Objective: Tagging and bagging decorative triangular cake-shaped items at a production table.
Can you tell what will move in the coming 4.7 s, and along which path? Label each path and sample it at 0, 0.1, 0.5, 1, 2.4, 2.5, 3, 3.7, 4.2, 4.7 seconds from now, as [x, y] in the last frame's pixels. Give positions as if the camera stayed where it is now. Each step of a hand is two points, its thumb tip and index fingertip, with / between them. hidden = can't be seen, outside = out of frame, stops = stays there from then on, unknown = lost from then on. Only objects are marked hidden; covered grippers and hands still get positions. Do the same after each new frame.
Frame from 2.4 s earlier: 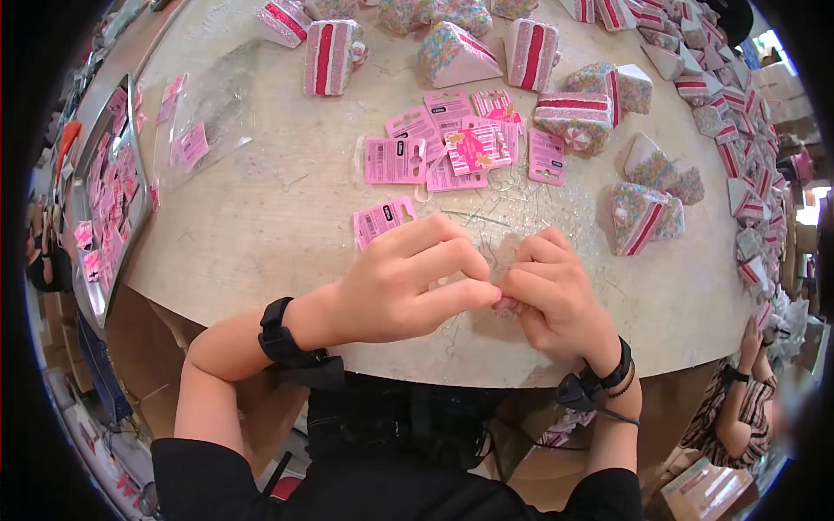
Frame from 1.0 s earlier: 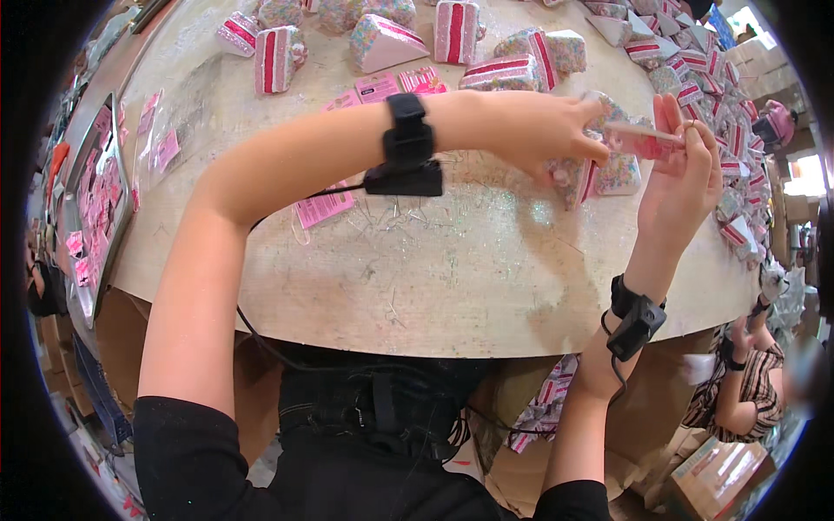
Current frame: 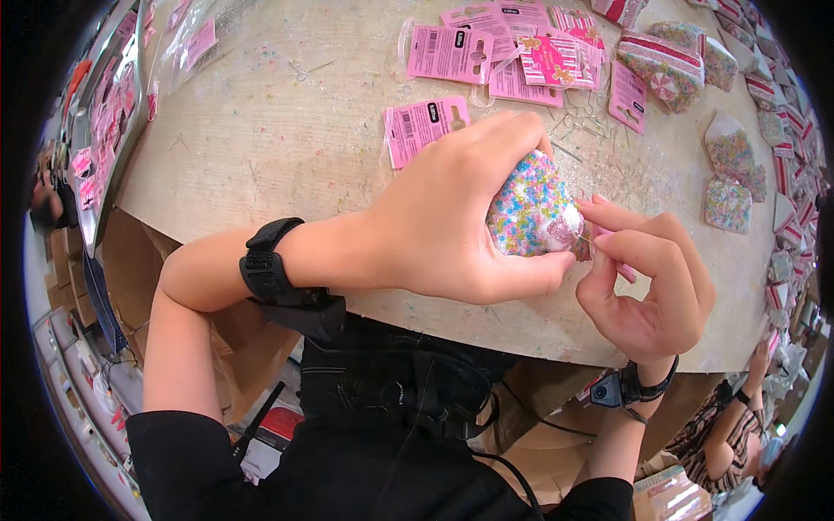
sprinkled cake slice ornament: [534, 208] [536, 209] [560, 216] [560, 218] [558, 197] [558, 193] [558, 187] [543, 204] [540, 234] [536, 239]
pink hang tag: [610, 254] [611, 255] [615, 253] [595, 272] [632, 244] [632, 248] [618, 247] [592, 263] stops
left hand: [538, 252]/[542, 173] [543, 252]/[544, 173] [550, 232]/[559, 152] [551, 239]/[557, 156] [541, 227]/[596, 179] [543, 210]/[577, 184] [540, 208]/[579, 201] [539, 221]/[570, 153] [522, 246]/[570, 184] [516, 254]/[565, 186]
right hand: [602, 239]/[611, 236] [615, 238]/[615, 236] [628, 264]/[631, 256] [614, 277]/[618, 267] [678, 218]/[675, 215] [676, 217]/[674, 216] [667, 219]/[664, 216] [627, 230]/[632, 216] [616, 254]/[617, 242] [614, 258]/[615, 245]

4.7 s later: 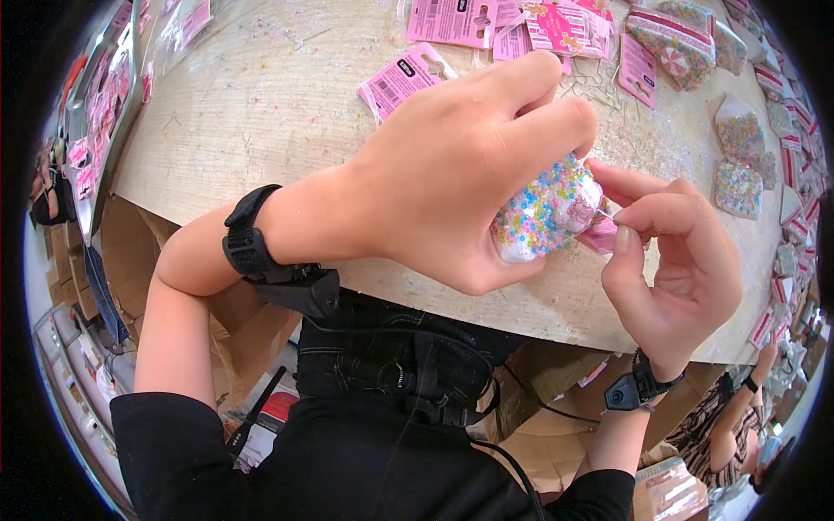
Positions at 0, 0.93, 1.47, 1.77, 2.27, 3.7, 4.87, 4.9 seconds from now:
sprinkled cake slice ornament: [545, 211] [548, 239] [531, 221] [138, 227] hidden hidden hidden hidden
sprinkled cake slice ornament: [739, 190] [739, 190] [739, 190] [738, 202] [588, 198] [487, 215] stops
pink hang tag: [599, 234] [594, 229] [589, 226] [188, 158] hidden hidden hidden hidden
pink hang tag: [451, 21] [451, 21] [451, 21] [451, 21] [451, 21] [476, 34] [539, 11] [540, 10]
left hand: [522, 227]/[576, 153] [533, 225]/[588, 184] [509, 219]/[580, 156] [163, 247]/[120, 194] [403, 255]/[477, 20] [461, 1]/[463, 10] [518, 114]/[516, 95] [520, 114]/[518, 96]
right hand: [627, 234]/[629, 219] [570, 289]/[615, 210] [585, 278]/[612, 180] [727, 199]/[751, 171] [605, 281]/[657, 241] [611, 128]/[612, 121] [653, 128]/[654, 112] [664, 127]/[667, 111]

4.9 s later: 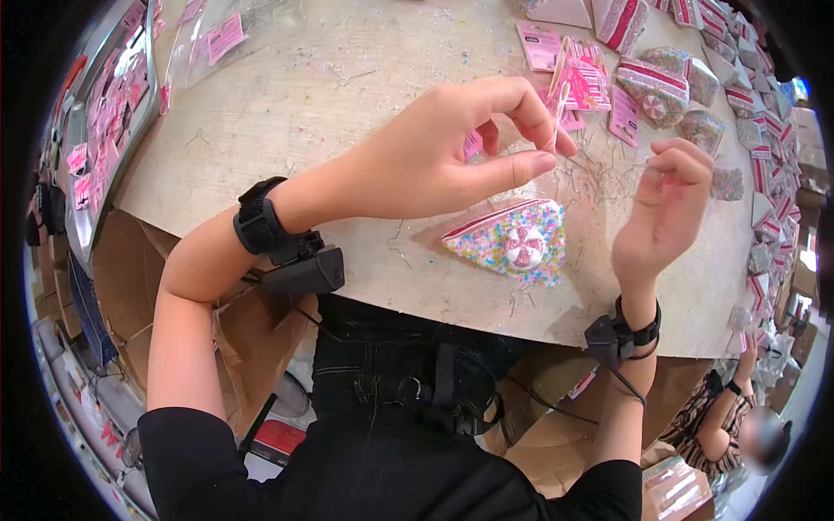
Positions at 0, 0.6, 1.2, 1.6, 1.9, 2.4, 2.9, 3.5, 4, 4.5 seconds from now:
pink hang tag: [558, 81] [553, 77] hidden hidden hidden hidden hidden hidden hidden [603, 281]
left hand: [537, 164]/[536, 149] [535, 159]/[535, 148] [538, 149]/[541, 133] [546, 159]/[555, 140] [541, 160]/[576, 146] [549, 182]/[567, 156] [555, 184]/[562, 167] [545, 189]/[560, 202] [575, 218]/[578, 208] [540, 296]/[556, 222]
right hand: [641, 165]/[644, 154] [614, 154]/[613, 128] [607, 176]/[610, 154] [604, 178]/[618, 159] [584, 177]/[616, 162] [579, 174]/[624, 180] [576, 182]/[607, 126] [559, 222]/[568, 218] [582, 212]/[604, 200] [613, 228]/[639, 215]

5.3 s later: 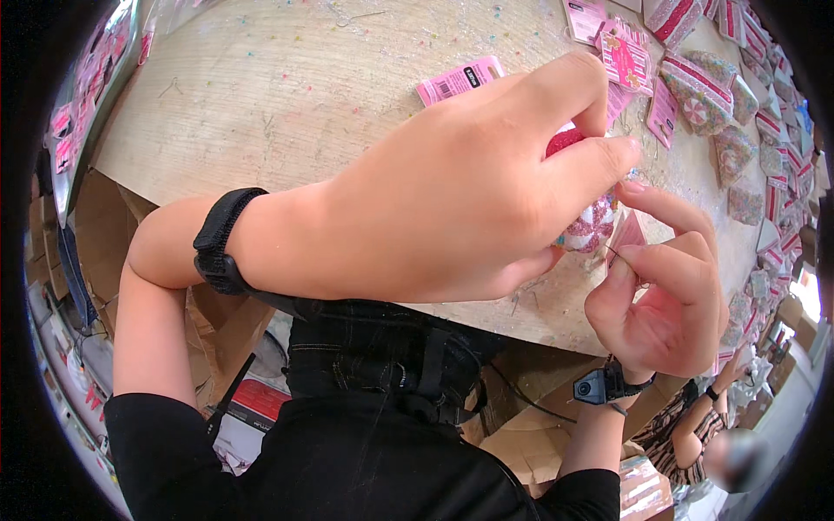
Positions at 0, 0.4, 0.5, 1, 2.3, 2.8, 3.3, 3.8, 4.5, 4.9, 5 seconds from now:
sprinkled cake slice ornament: [584, 195] [586, 175] [588, 184] [591, 179] [581, 170] [578, 153] [571, 160] [566, 187] [568, 184] [576, 198] [581, 210]
pink hang tag: [628, 237] [631, 230] [625, 233] [622, 231] [627, 255] [605, 273] [595, 264] [620, 265] [654, 268] hidden hidden
left hand: [551, 219]/[622, 166] [569, 176]/[608, 147] [576, 171]/[612, 148] [603, 165]/[608, 153] [574, 142]/[586, 125] [575, 116]/[617, 91] [569, 127]/[604, 113] [551, 223]/[600, 149] [555, 223]/[591, 146] [558, 230]/[583, 161] [560, 242]/[582, 177]
right hand: [637, 233]/[640, 246] [631, 227]/[629, 241] [635, 219]/[640, 225] [638, 216]/[647, 215] [610, 204]/[618, 211] [618, 202]/[606, 167] [618, 199]/[631, 195] [638, 209]/[651, 203] [628, 205]/[639, 193] [644, 232]/[650, 210] [649, 248]/[652, 236]

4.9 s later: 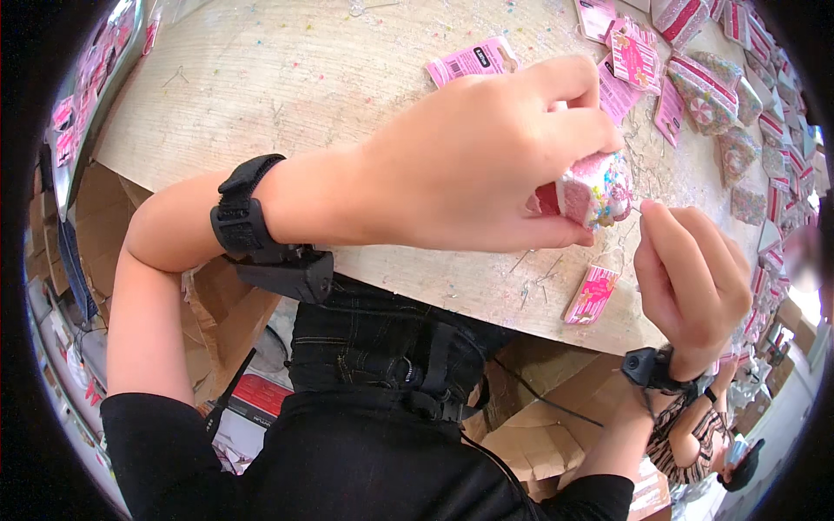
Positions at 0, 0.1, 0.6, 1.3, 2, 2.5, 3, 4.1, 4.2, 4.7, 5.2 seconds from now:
sprinkled cake slice ornament: [586, 190] [592, 203] [602, 198] [607, 230] [571, 198] [498, 207] [498, 207] [498, 207] [498, 207] [498, 207] [578, 231]
pink hang tag: hidden hidden hidden [657, 344] [666, 312] [572, 405] [491, 428] [468, 378] [482, 381] [559, 393] [577, 310]
left hand: [568, 222]/[594, 154] [570, 234]/[593, 169] [577, 216]/[572, 166] [559, 201]/[564, 183] [552, 233]/[603, 162] [522, 278]/[528, 191] [437, 405]/[454, 394] [439, 371]/[431, 375] [445, 369]/[439, 375] [534, 306]/[517, 262] [549, 267]/[585, 187]
right hand: [653, 226]/[659, 204] [657, 242]/[660, 229] [662, 240]/[655, 218] [642, 237]/[642, 238] [676, 252]/[681, 254] [555, 359]/[561, 358] [460, 400]/[461, 401] [441, 383]/[435, 375] [439, 386]/[440, 379] [554, 393]/[561, 396] [588, 325]/[594, 315]

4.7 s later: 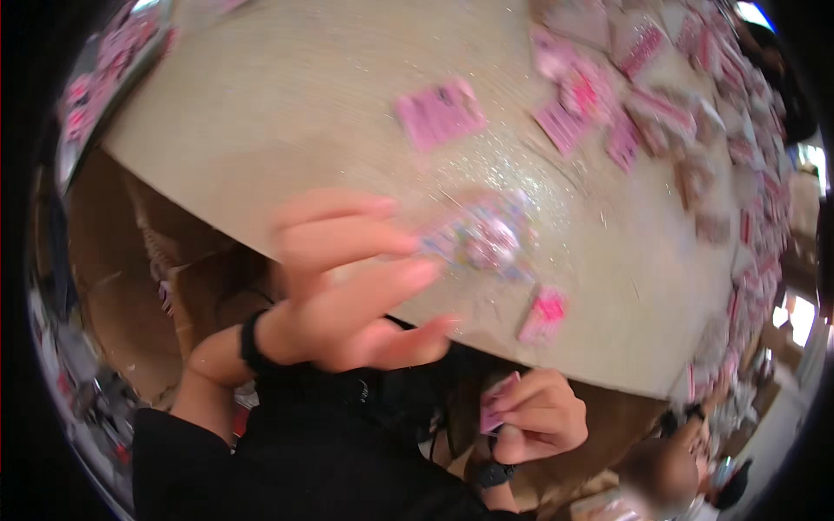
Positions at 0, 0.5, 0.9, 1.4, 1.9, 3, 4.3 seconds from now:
sprinkled cake slice ornament: [485, 240] [495, 251] [464, 239] [456, 243] [458, 245] [464, 236] [461, 222]
pink hang tag: [498, 404] [503, 324] [482, 317] [495, 318] hidden hidden hidden
left hand: [453, 315]/[421, 270] [477, 287]/[495, 213] [465, 294]/[483, 252] [457, 275]/[482, 260] [453, 264]/[488, 271] [459, 255]/[491, 259] [465, 280]/[473, 229]
right hand: [493, 405]/[499, 407] [516, 337]/[518, 326] [509, 317]/[513, 297] [506, 320]/[512, 304] [514, 320]/[514, 307] [505, 292]/[497, 276] [505, 280]/[523, 251]

